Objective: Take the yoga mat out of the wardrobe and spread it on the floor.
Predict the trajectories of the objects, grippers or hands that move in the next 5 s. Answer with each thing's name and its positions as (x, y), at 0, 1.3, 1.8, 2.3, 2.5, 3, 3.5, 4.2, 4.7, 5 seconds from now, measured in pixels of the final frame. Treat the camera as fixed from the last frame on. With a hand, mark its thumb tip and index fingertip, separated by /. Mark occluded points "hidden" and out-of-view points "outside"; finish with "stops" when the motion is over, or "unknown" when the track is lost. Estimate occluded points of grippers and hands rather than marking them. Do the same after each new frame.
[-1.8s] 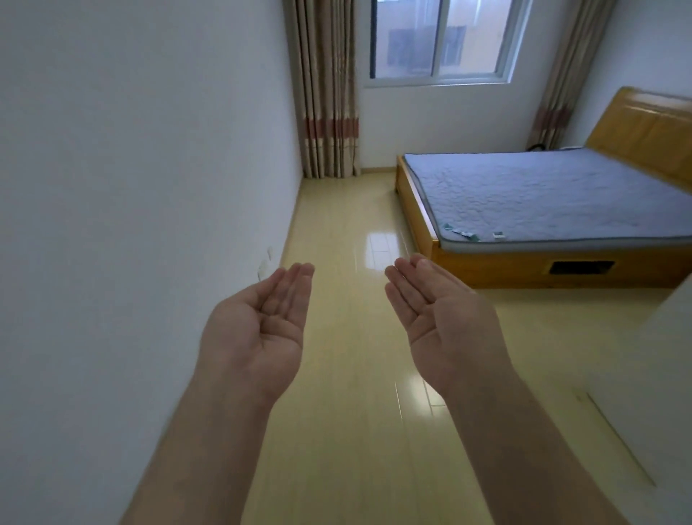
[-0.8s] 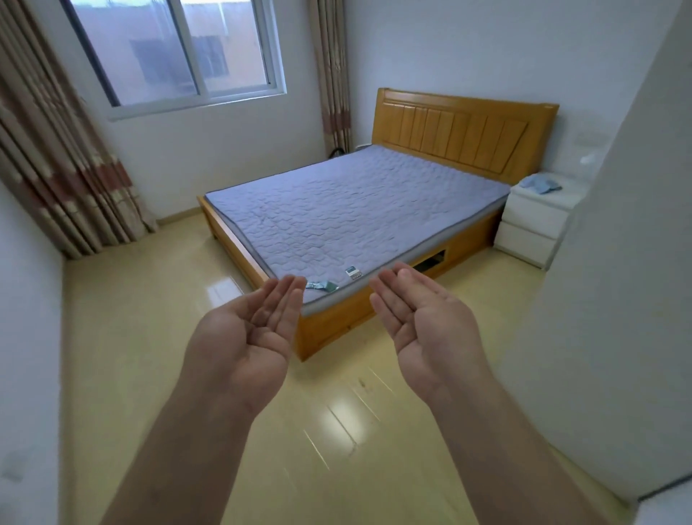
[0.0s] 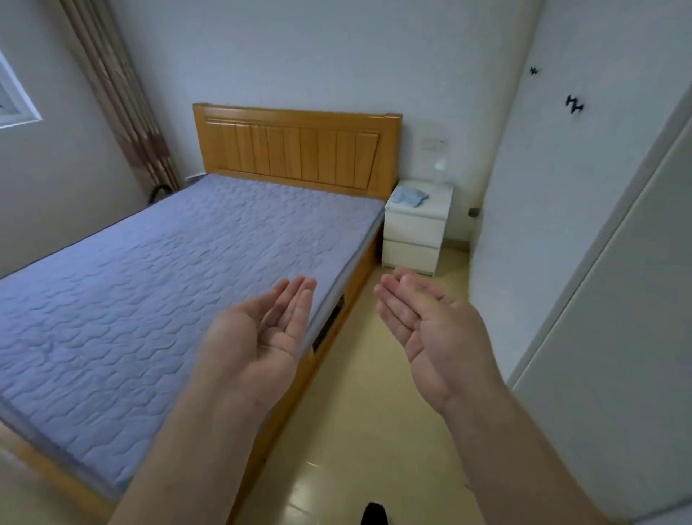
white wardrobe door with black knob: (530, 179) (530, 179) (530, 179) (530, 179) (530, 179) (530, 179) (603, 107) (534, 87) (492, 83) (451, 73)
left hand: (285, 294)/(299, 285) (382, 125)/(389, 126) (429, 107)/(434, 106) (491, 102)/(501, 100) (499, 112)/(512, 113) (530, 100)/(553, 94) (547, 110)/(572, 96) (505, 102)/(511, 95) (468, 113)/(483, 100) (449, 102)/(456, 95)
right hand: (405, 282)/(395, 276) (416, 126)/(417, 125) (457, 105)/(461, 106) (503, 111)/(521, 101) (508, 120)/(526, 104) (515, 91)/(541, 96) (508, 88)/(534, 90) (502, 89)/(523, 89) (479, 86)/(481, 90) (454, 85)/(458, 85)

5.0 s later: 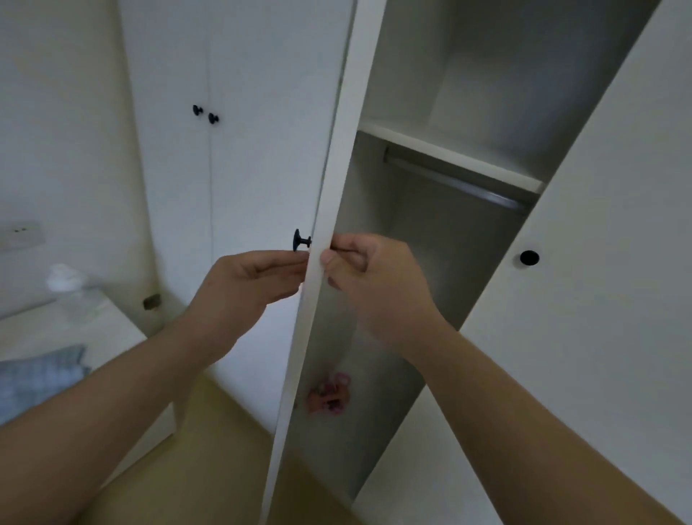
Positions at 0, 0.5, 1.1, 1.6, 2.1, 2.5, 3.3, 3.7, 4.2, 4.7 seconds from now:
white wardrobe door with black knob: (322, 227) (243, 177) (213, 152) (306, 114) stops
white wardrobe door with black knob: (595, 314) (595, 314) (595, 314) (595, 314) (689, 288) outside outside outside outside outside
left hand: (296, 281)/(308, 260) (169, 229)/(186, 225) (129, 211)/(116, 194) (372, 273)/(382, 274) (467, 278)/(481, 282) (472, 266)/(488, 272) (591, 289)/(565, 299) (673, 393)/outside outside outside
right hand: (327, 250)/(317, 241) (197, 215)/(199, 214) (159, 204)/(165, 179) (398, 257)/(401, 241) (530, 254)/(533, 245) (529, 253)/(517, 257) (580, 316)/(546, 331) outside/(690, 433) outside outside

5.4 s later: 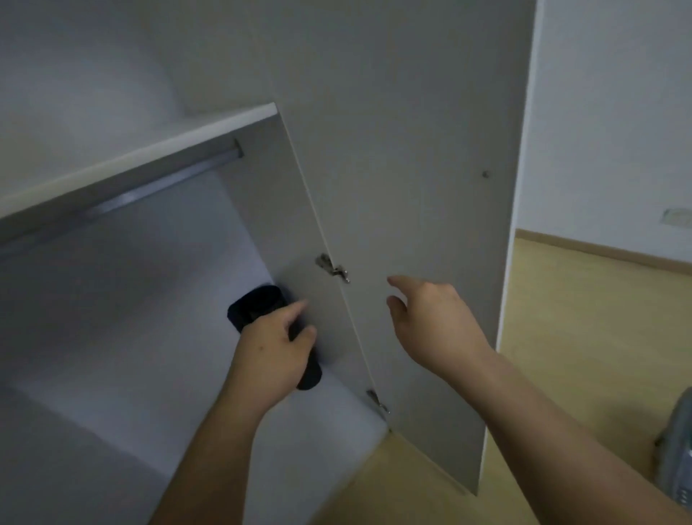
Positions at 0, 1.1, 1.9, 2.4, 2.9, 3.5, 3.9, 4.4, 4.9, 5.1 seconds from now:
dark gray yoga mat: (276, 330) (276, 330) (276, 330) (276, 330) (274, 322) (281, 341) (293, 401) (348, 451) (378, 443) (383, 463)
left hand: (313, 324)/(306, 293) (244, 378)/(246, 356) (246, 337)/(249, 328) (254, 311)/(249, 307) (260, 292)/(242, 298) (256, 328)/(257, 321) (281, 361)/(291, 352) (328, 397)/(341, 380) (350, 407)/(347, 392) (345, 416)/(349, 403)
right hand: (393, 295)/(390, 282) (294, 343)/(291, 329) (278, 337)/(279, 336) (257, 332)/(259, 317) (253, 330)/(260, 315) (267, 347)/(274, 338) (284, 364)/(304, 344) (342, 397)/(351, 392) (368, 404)/(385, 392) (363, 416)/(365, 384)

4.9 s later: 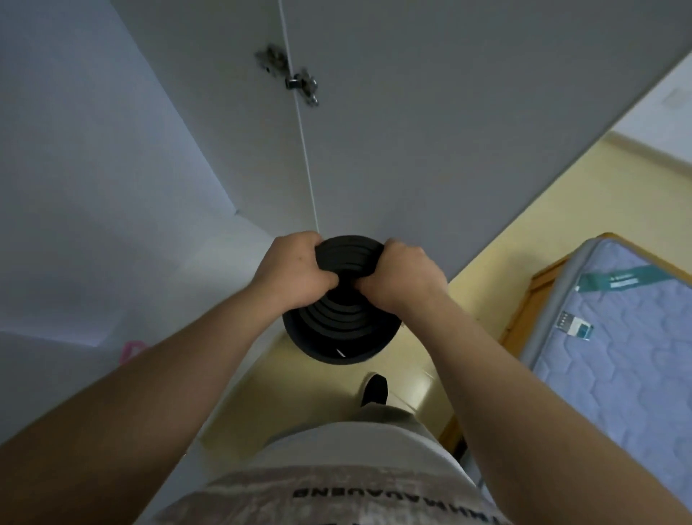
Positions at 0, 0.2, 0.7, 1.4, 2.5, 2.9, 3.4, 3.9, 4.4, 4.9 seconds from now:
white wardrobe door with black knob: (178, 487) (178, 487) (178, 487) (178, 487) hidden outside hidden outside hidden hidden
dark gray yoga mat: (344, 303) (351, 322) (270, 348) (220, 497) (265, 464) (290, 395) (287, 337) (287, 314) (308, 326) (344, 319)
left hand: (334, 278)/(329, 260) (334, 291)/(339, 276) (242, 324)/(218, 282) outside unknown
right hand: (361, 275)/(382, 260) (358, 291)/(359, 251) (261, 306)/(258, 296) outside outside (233, 397)/(205, 391) (273, 297)/(261, 272) (283, 267)/(280, 238) (310, 279)/(307, 253) (376, 266)/(378, 244)

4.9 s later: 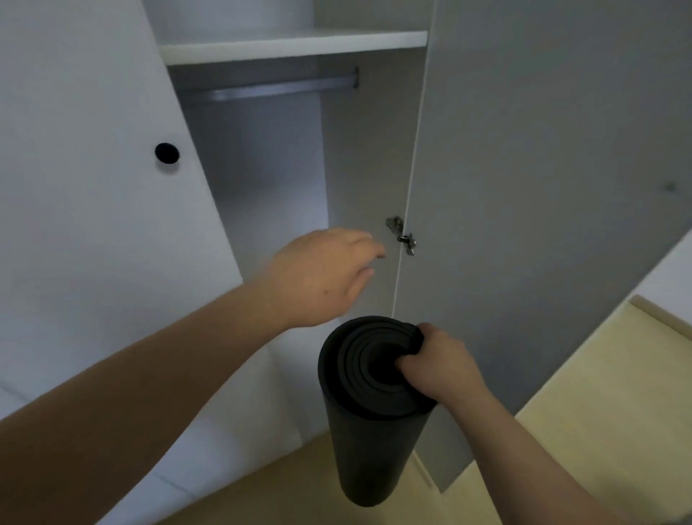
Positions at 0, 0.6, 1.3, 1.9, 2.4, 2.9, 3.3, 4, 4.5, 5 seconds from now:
white wardrobe door with black knob: (530, 206) (530, 206) (521, 180) (360, 178) (325, 178) (317, 176) (310, 180) (359, 197) hidden hidden
dark gray yoga mat: (373, 411) (476, 456) (501, 477) (395, 417) (354, 392) (359, 395) (378, 394) (501, 369) (654, 336) outside
left hand: (369, 263)/(382, 248) (634, 285)/(664, 278) (524, 312)/(523, 332) (373, 294)/(370, 298) (294, 269)/(319, 252) (277, 253)/(312, 240) (269, 245)/(309, 235) (510, 340)/(507, 327) (662, 311)/(651, 306) outside
right hand: (400, 357)/(407, 345) (532, 411)/(534, 397) (550, 429)/(540, 406) (426, 371)/(422, 350) (382, 349)/(383, 330) (389, 351)/(389, 335) (412, 358)/(414, 340) (535, 342)/(532, 326) (687, 320)/(684, 304) outside

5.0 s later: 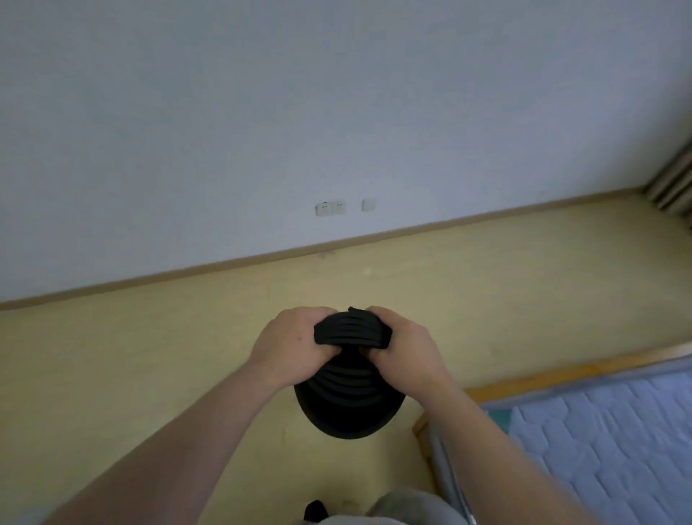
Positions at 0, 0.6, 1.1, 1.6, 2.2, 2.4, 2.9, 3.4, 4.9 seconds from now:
dark gray yoga mat: (349, 379) (466, 208) (562, 163) outside outside outside outside outside (653, 248)
left hand: (341, 343)/(349, 321) (467, 188)/(471, 185) (567, 148)/(565, 147) outside outside outside outside outside (660, 268)/(661, 259)
right hand: (365, 346)/(357, 312) (481, 195)/(479, 181) (578, 153)/(579, 144) outside outside outside outside outside (688, 278)/(679, 272)

